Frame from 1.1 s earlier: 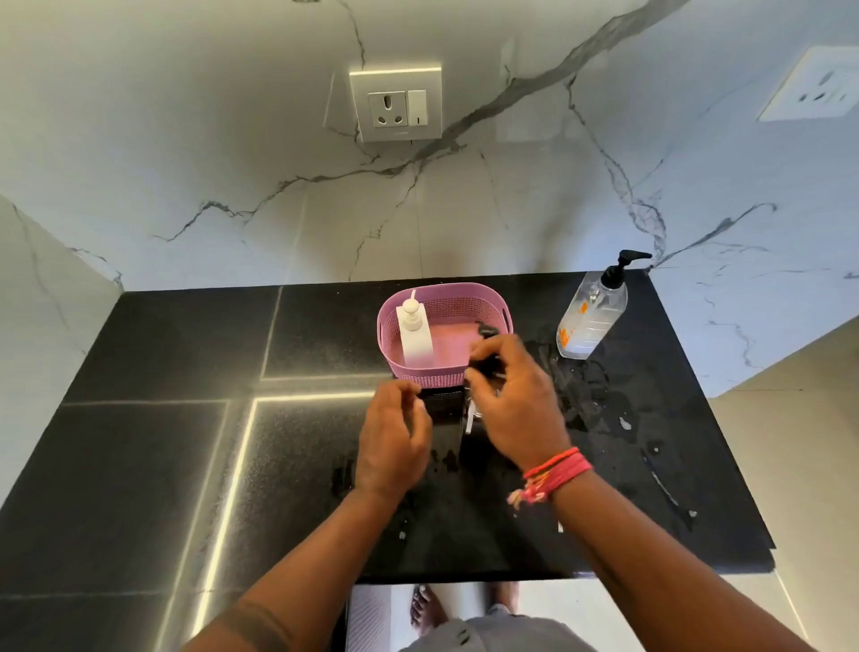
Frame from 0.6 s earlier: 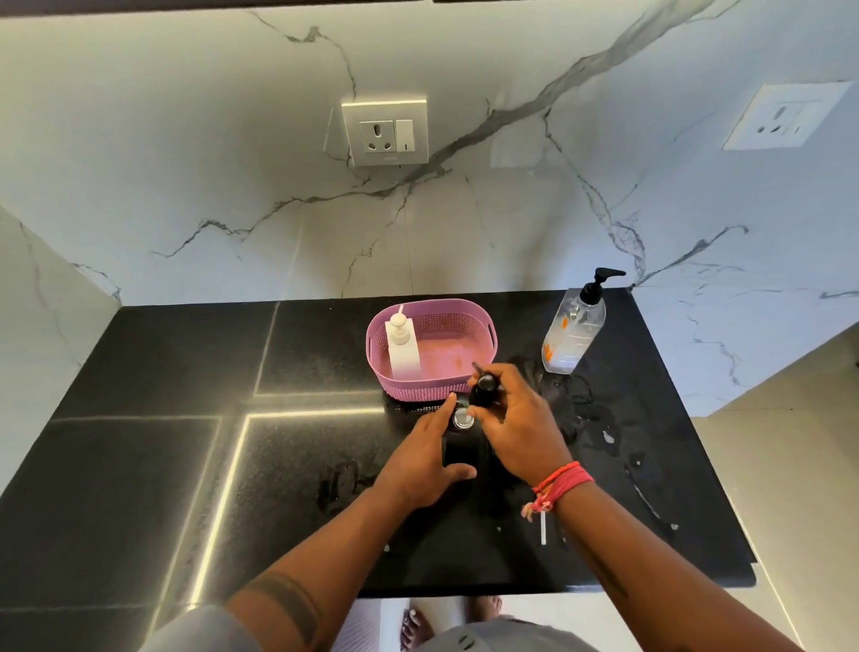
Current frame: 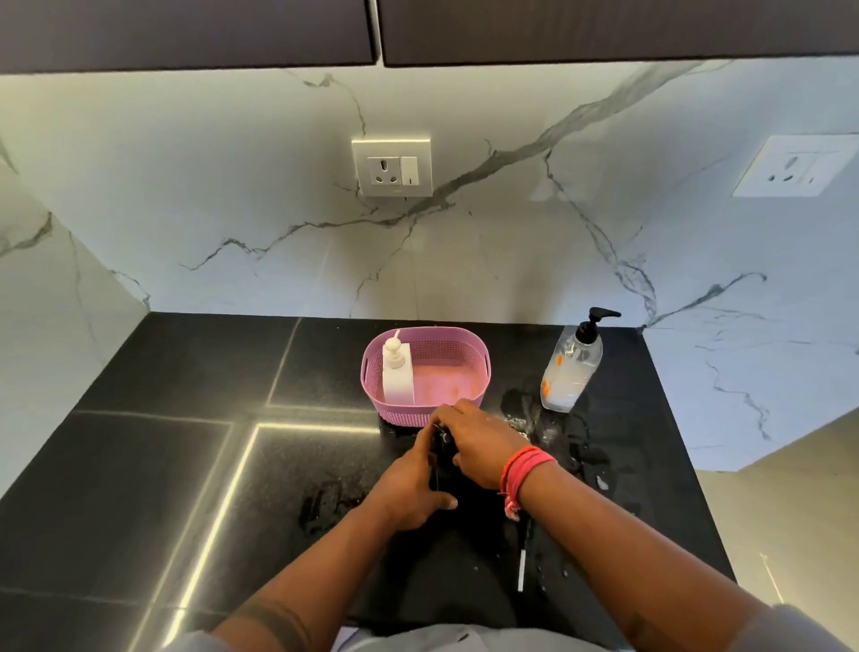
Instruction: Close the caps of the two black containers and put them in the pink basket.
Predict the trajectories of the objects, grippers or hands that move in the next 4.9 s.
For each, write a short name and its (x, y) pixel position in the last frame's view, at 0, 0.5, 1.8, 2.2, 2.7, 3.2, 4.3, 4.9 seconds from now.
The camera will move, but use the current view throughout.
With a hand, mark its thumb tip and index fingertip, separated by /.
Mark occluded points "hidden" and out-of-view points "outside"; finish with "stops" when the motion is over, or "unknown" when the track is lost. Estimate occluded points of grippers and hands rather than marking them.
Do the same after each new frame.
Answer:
black container: (447, 473) (444, 474) (447, 456) (436, 401) (438, 363) (435, 360) (424, 379) (424, 379)
black pump cap with tube: (443, 436) (443, 440) (435, 444) (415, 385) (434, 347) (439, 351) (422, 349) (422, 349)
black pump cap with tube: (523, 540) (523, 540) (528, 531) (526, 382) (500, 428) (505, 442) stops
left hand: (454, 504)/(438, 418) (455, 504)/(447, 418) (461, 478)/(430, 460) (445, 421)/(424, 402) (453, 377)/(425, 363) (445, 384)/(420, 365) (481, 504)/(487, 417) (493, 504)/(502, 414)
right hand: (460, 455)/(440, 428) (446, 456)/(448, 426) (517, 495)/(543, 482) (512, 390)/(524, 381) (494, 452)/(496, 429) (501, 465)/(491, 440) (506, 466)/(484, 417) (489, 454)/(497, 424)

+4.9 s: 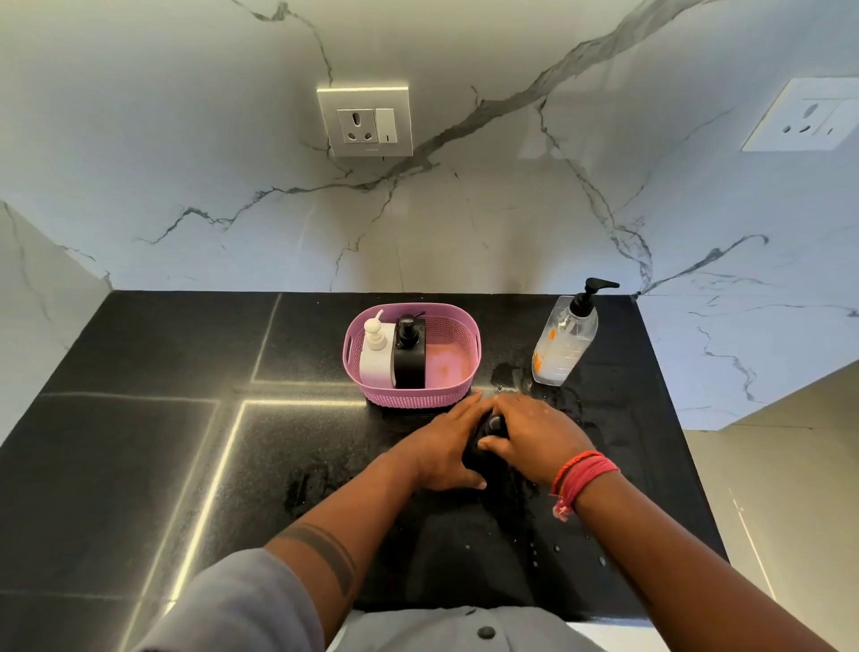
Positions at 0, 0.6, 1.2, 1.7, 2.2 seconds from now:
black container: (481, 449) (484, 446) (488, 445) (476, 431) (447, 355)
black pump cap with tube: (494, 425) (494, 424) (497, 421) (502, 406) (454, 323)
left hand: (484, 486)/(493, 393) (493, 486)/(494, 404) (501, 486)/(494, 402) (494, 479)/(464, 380) (454, 455)/(428, 401)
right hand: (479, 437)/(487, 405) (487, 440)/(490, 408) (482, 434)/(494, 407) (485, 418)/(499, 403) (441, 340)/(452, 319)

